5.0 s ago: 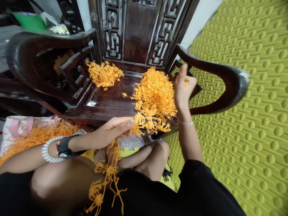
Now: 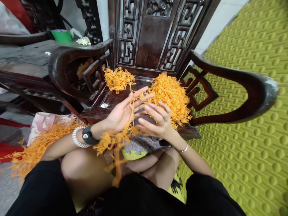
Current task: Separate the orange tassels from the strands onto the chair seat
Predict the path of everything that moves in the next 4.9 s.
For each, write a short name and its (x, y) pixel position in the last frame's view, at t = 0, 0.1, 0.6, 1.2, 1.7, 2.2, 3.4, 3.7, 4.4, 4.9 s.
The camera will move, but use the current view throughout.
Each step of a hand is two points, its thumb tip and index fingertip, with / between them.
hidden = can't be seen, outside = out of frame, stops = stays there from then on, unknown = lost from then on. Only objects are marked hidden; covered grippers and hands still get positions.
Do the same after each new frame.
orange plastic tassel strand: (121, 137) (121, 124) (139, 129) (117, 144) (149, 116) (120, 102) (151, 124) (161, 134) (131, 143) (151, 135)
left hand: (134, 92)/(147, 88) (137, 95)/(149, 91) (150, 115)/(145, 102) (141, 122)/(138, 127) (138, 116)/(140, 119) (123, 99)/(116, 110) (147, 137)/(143, 139) (153, 139)/(144, 147) (138, 122)/(132, 136) (154, 126)/(146, 138)
right hand: (139, 127)/(136, 119) (134, 134)/(128, 124) (144, 120)/(145, 120) (142, 120)/(145, 120) (158, 117)/(158, 128) (156, 122)/(162, 138) (169, 112)/(153, 125) (193, 110)/(161, 127) (177, 86)/(175, 94) (178, 96)/(153, 113)

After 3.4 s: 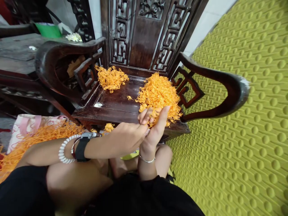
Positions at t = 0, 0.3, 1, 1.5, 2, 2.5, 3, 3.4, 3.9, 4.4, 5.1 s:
orange plastic tassel strand: (146, 120) (156, 129) (128, 138) (147, 130) (124, 129) (132, 117) (130, 140) (135, 144) (124, 150) (142, 128) (148, 121)
left hand: (143, 133)/(139, 135) (149, 134)/(141, 143) (134, 118)/(129, 132) (149, 122)/(142, 134) (132, 114)/(134, 125) (136, 99)/(143, 94) (146, 125)/(141, 137) (154, 126)/(142, 144) (135, 137)/(118, 155) (132, 106)/(141, 102) (138, 82)/(158, 94)
right hand: (164, 107)/(149, 121) (184, 105)/(156, 123) (169, 85)/(168, 92) (172, 92)/(149, 109) (195, 70)/(193, 83) (126, 121)/(132, 112) (167, 98)/(161, 117) (199, 102)/(183, 123) (255, 122)/(221, 134) (160, 91)/(161, 92) (152, 124)/(148, 99)

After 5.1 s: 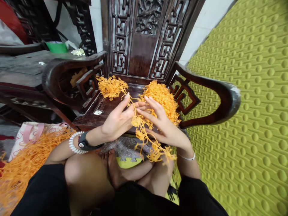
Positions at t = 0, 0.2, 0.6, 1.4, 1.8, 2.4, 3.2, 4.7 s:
orange plastic tassel strand: (141, 129) (136, 129) (140, 124) (137, 118) (135, 128) (129, 132) (133, 106) (123, 130)
left hand: (130, 93)/(149, 103) (131, 95)/(150, 107) (146, 113)/(148, 125) (140, 112)/(140, 114) (146, 130)/(148, 128) (143, 123)/(140, 131) (134, 106)/(137, 114) (129, 98)/(123, 116)
right hand: (146, 131)/(141, 108) (150, 127)/(145, 106) (152, 112)/(147, 114) (147, 119)/(148, 110) (158, 110)/(159, 111) (152, 100)/(157, 102) (154, 63)/(150, 80) (170, 61)/(168, 73)

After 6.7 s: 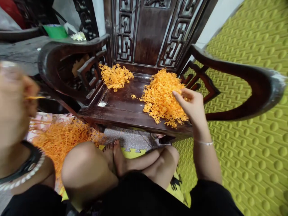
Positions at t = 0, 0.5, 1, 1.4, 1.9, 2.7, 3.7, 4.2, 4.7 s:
short orange tassel sprig: hidden hidden (188, 85) (197, 84) outside (194, 96) (209, 88) (213, 84) (192, 65)
right hand: (172, 92)/(178, 100) (176, 81)/(183, 87) (187, 73)/(185, 81) (209, 61)/(198, 82) outside (217, 82)/(203, 102) (213, 76)/(202, 86) unknown

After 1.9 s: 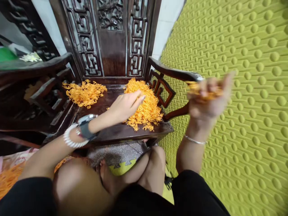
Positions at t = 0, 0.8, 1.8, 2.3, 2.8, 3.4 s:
short orange tassel sprig: (205, 91) (154, 100) (163, 92) (164, 88) (147, 75) (80, 106)
left hand: (144, 97)/(141, 101) (150, 75)/(148, 88) (161, 84)/(156, 95) (163, 87)/(159, 95) (142, 81)/(143, 90) (75, 118)/(84, 131)
right hand: (242, 63)/(215, 92) (165, 87)/(161, 104) (162, 82)/(158, 91) unknown

